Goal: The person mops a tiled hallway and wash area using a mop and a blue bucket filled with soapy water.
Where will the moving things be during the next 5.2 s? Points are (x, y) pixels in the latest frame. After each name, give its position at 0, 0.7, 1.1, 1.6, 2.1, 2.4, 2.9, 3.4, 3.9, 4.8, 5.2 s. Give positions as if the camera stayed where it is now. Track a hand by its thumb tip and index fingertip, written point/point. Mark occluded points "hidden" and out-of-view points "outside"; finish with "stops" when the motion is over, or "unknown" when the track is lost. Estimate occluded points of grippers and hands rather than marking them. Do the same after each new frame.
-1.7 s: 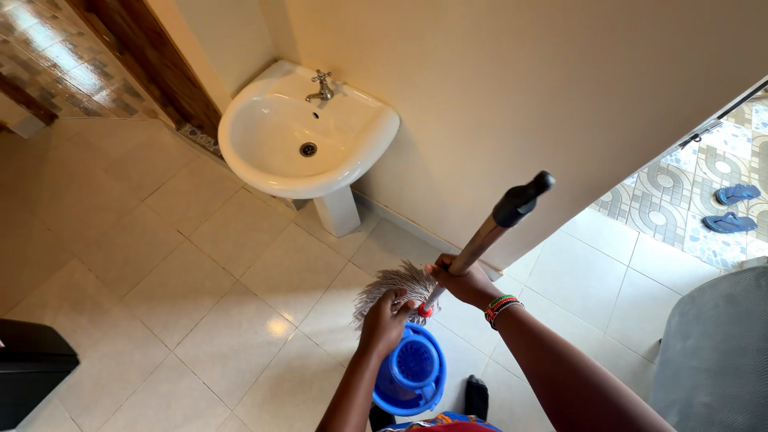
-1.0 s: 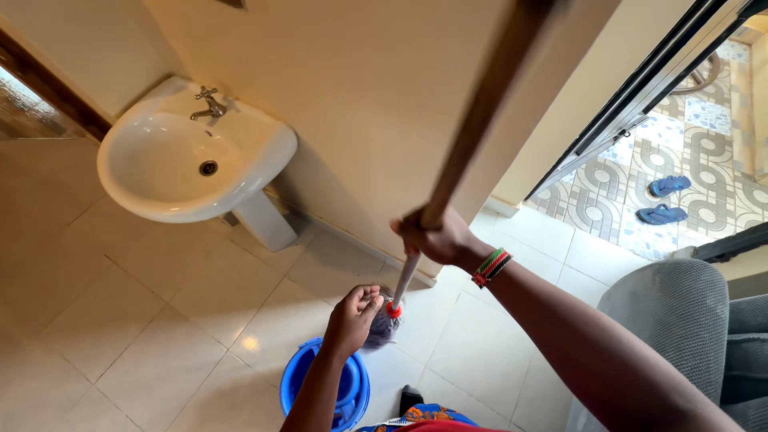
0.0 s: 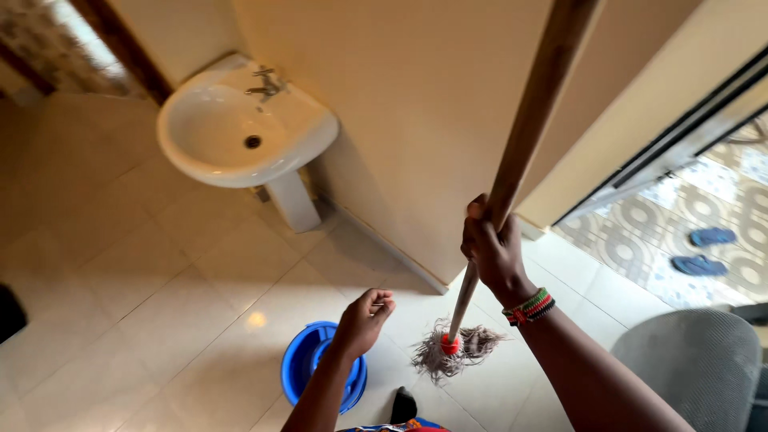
wooden-handled string mop: (484, 246) (309, 227) (309, 236) (311, 246) (321, 263) (327, 263) (321, 262) (306, 274) (316, 270) (31, 386) outside
blue mop bucket: (324, 370) (324, 370) (324, 370) (324, 370) (324, 370) (324, 370) (324, 370) (324, 370) (324, 370) (183, 338) (39, 364)
left hand: (392, 301)/(388, 294) (357, 291)/(330, 271) (337, 274)/(332, 271) (336, 264)/(327, 257) (350, 272)/(340, 278) (356, 270)/(354, 266) (346, 274)/(340, 271) (336, 286)/(335, 293) (352, 275)/(346, 287) (155, 330)/(142, 343) (45, 378)/(23, 379)
right hand: (475, 206)/(475, 218) (337, 22)/(329, 72) (211, 138)/(240, 152) (270, 192)/(268, 190) (263, 212)/(281, 227) (274, 198)/(297, 230) (268, 266)/(277, 270) (242, 287)/(271, 295) (238, 226)/(268, 251) outside outside

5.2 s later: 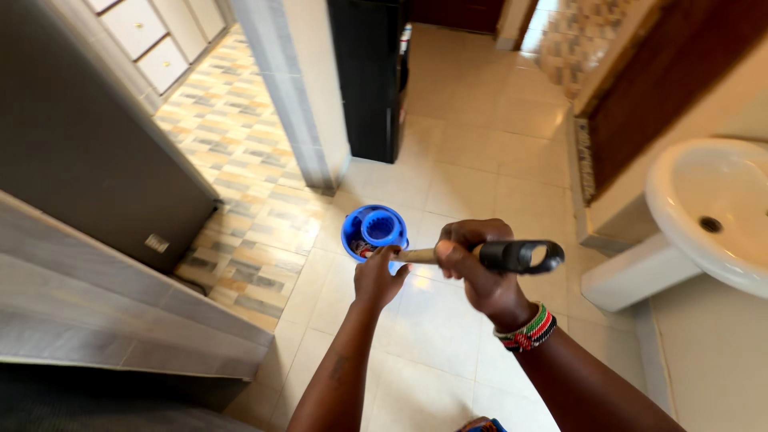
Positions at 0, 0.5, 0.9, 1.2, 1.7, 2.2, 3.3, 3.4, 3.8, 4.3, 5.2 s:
wooden-handled string mop: (415, 256) (370, 190) (341, 143) (312, 124) (286, 115) (283, 111) (334, 140) (323, 123) (322, 134) (314, 132) (289, 89)
blue mop bucket: (374, 235) (345, 212) stops
left hand: (408, 265)/(398, 252) (342, 250)/(337, 248) (325, 204)/(321, 205) (311, 186)/(309, 187) (304, 173)/(301, 168) (293, 167)/(291, 166) (302, 159)/(301, 160) (303, 160)/(302, 162) (305, 158)/(304, 161) (303, 169)/(301, 169) (304, 118)/(296, 121)
right hand: (444, 247)/(467, 273) (381, 172)/(396, 186) (323, 117)/(344, 127) (295, 106)/(314, 116) (235, 18)/(250, 37) (247, 28)/(264, 42) (316, 148)/(323, 152) (310, 128)/(318, 128) (307, 141)/(317, 147) (298, 140)/(309, 142) (267, 81)/(270, 63)

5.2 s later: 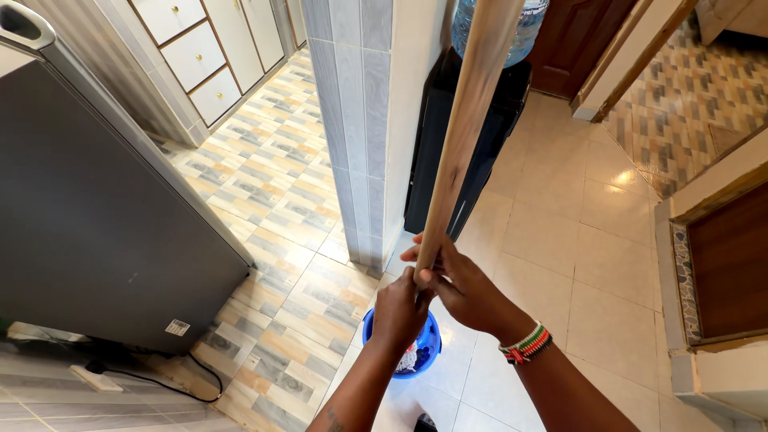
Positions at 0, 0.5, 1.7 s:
wooden-handled string mop: (427, 258) (452, 242) (431, 248)
left hand: (437, 285)/(422, 284) (464, 267)/(443, 225) (431, 274)/(418, 267)
right hand: (418, 272)/(415, 236) (450, 252)/(446, 221) (405, 258)/(437, 240)

